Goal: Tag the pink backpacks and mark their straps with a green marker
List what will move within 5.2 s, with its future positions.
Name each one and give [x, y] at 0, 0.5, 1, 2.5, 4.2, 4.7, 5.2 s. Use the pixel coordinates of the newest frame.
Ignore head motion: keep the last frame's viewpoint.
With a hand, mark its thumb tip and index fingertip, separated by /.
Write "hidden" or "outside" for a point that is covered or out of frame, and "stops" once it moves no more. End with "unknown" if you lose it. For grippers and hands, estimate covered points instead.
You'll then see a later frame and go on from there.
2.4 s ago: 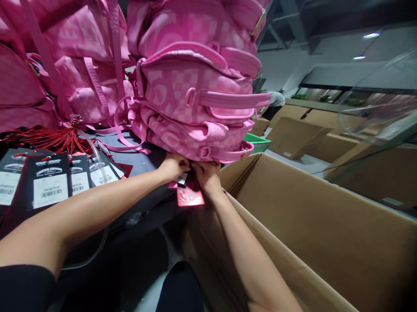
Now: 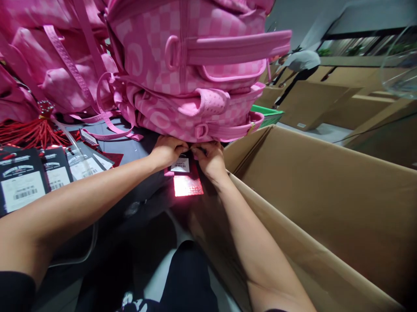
black and red foil hang tag: [185, 175] [186, 177] [186, 177] [184, 178] [195, 176] [198, 178] [200, 179]

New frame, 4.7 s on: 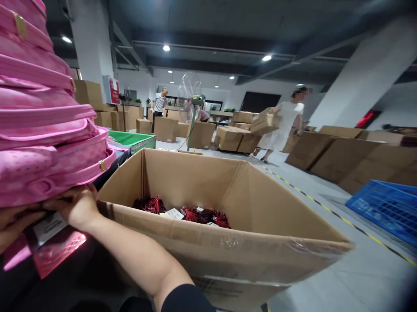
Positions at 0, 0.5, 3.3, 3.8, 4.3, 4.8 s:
black and red foil hang tag: [47, 241] [55, 239] outside outside hidden hidden

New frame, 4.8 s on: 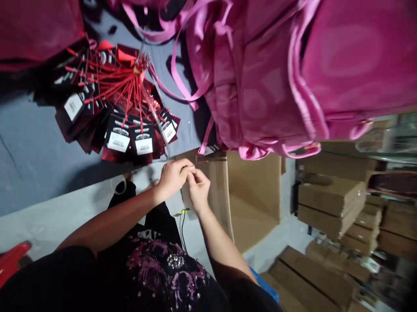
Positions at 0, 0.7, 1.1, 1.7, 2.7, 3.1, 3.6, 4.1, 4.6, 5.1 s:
black and red foil hang tag: hidden [238, 164] [247, 167] [246, 162] [249, 163] hidden hidden hidden hidden hidden
thin red tag string: [190, 170] [228, 155] [240, 158] [237, 155] [241, 158] [245, 162] [241, 160] [239, 158] [237, 160] [234, 159]
left hand: [191, 168]/[194, 170] [222, 159]/[221, 157] [237, 160]/[235, 159] [233, 154]/[231, 156] [236, 158]/[234, 159] [239, 166]/[237, 168] [239, 162]/[233, 165] [234, 162]/[229, 163] [233, 163]/[229, 165] [229, 161]/[228, 165]
right hand: [191, 171]/[189, 174] [239, 159]/[237, 156] [244, 162]/[236, 162] [248, 161]/[238, 158] [243, 163]/[243, 162] [259, 165]/[246, 164] [252, 159]/[243, 160] [248, 158]/[242, 161] [241, 158]/[237, 161] [240, 158]/[237, 163]

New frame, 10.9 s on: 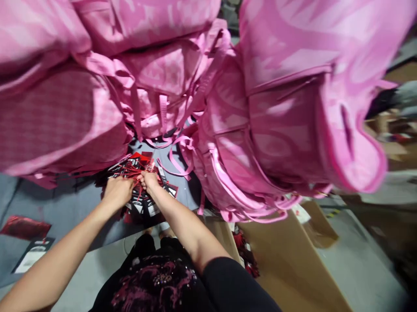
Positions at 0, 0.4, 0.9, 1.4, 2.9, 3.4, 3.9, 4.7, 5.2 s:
thin red tag string: [137, 179] [137, 185] [159, 202] [227, 207] [235, 212] [238, 217] [235, 218] stops
left hand: [135, 184]/[132, 189] [136, 192]/[133, 196] [152, 204]/[151, 208] [209, 200]/[212, 201] [225, 212]/[233, 213] [233, 215]/[233, 218] [230, 218]/[230, 221] [229, 220]/[228, 218] [233, 223]/[234, 220]

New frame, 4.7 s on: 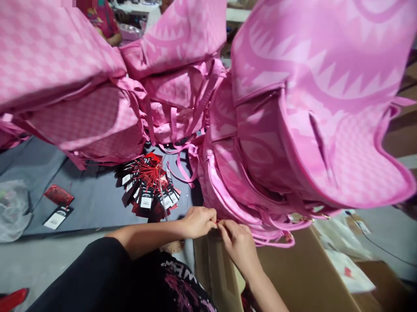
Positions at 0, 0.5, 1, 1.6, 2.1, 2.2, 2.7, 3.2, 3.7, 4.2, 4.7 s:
thin red tag string: [217, 223] [219, 224] [223, 227] [227, 229] [227, 232] [229, 230] [226, 227] [222, 221] hidden hidden hidden
left hand: [215, 223]/[215, 222] [217, 226]/[220, 225] [221, 230]/[221, 228] [225, 233]/[225, 234] [225, 234]/[226, 232] [224, 234]/[227, 234] [224, 231]/[225, 229] [220, 223]/[220, 222] [146, 167]/[147, 167] [143, 164]/[145, 165] [141, 162]/[143, 164]
right hand: [222, 224]/[220, 227] [222, 225]/[221, 229] [226, 226]/[225, 231] [231, 229]/[228, 233] [233, 233]/[230, 235] [232, 233]/[230, 234] [227, 226]/[228, 227] [223, 219]/[226, 222] [178, 190]/[177, 187] [152, 165]/[152, 166] [153, 164]/[152, 165]

